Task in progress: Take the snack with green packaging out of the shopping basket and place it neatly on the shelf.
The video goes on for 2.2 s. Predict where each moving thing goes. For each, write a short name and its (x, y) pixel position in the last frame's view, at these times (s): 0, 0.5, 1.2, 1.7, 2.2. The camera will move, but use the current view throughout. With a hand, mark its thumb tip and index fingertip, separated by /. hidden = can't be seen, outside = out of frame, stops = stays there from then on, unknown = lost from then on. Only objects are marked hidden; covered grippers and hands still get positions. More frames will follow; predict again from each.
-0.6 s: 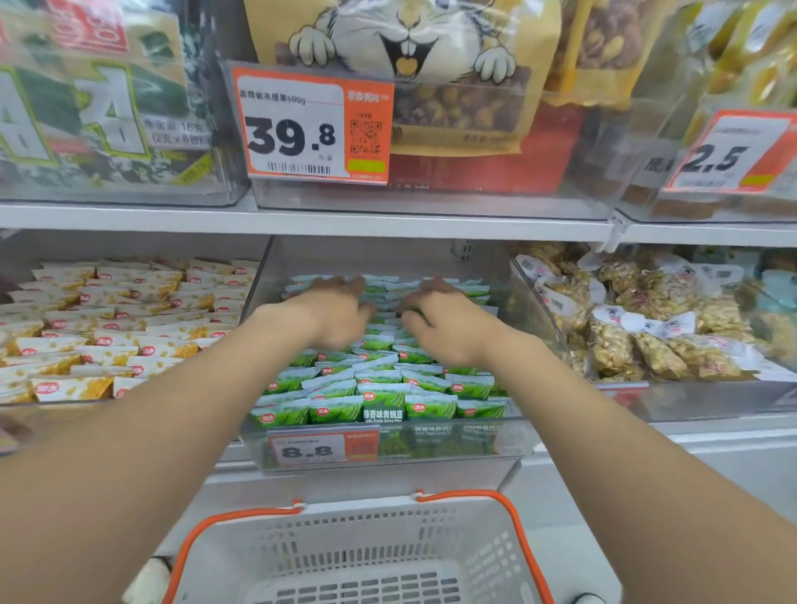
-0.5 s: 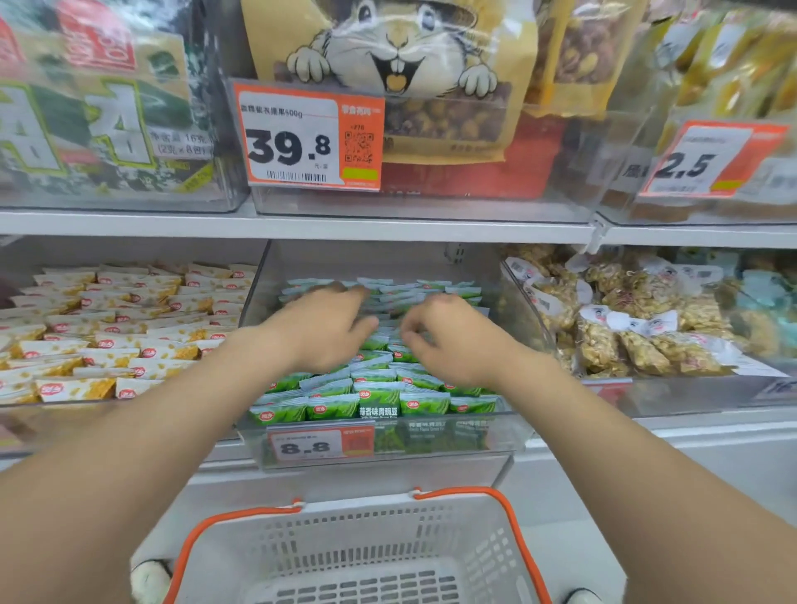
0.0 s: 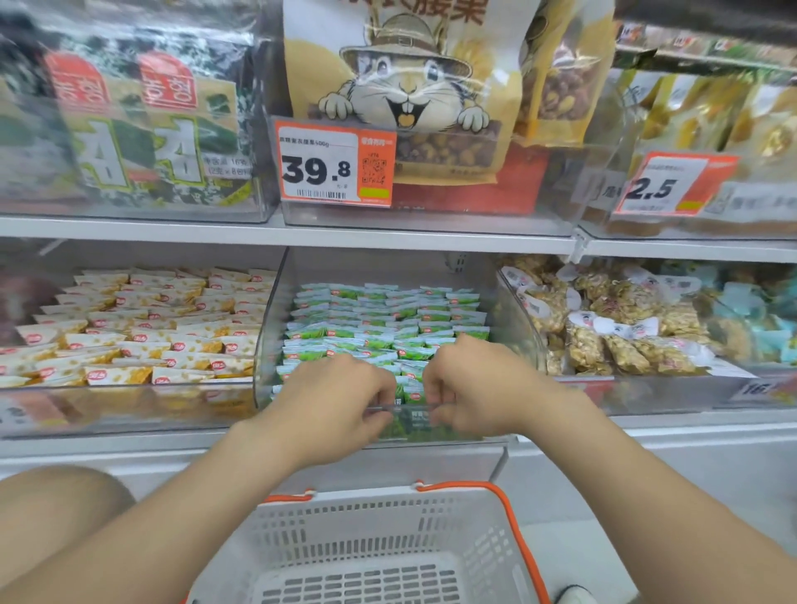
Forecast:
clear plastic bin of green snack packets: (389, 351) (389, 334) (398, 340) stops
left hand: (392, 412)/(385, 404) (385, 369)/(381, 367) (199, 333)/(201, 318) (153, 336)/(151, 312) (162, 322)/(164, 329)
right hand: (436, 411)/(437, 403) (425, 374)/(434, 364) (258, 337)/(252, 329) (162, 339)/(199, 305) (185, 333)/(198, 319)

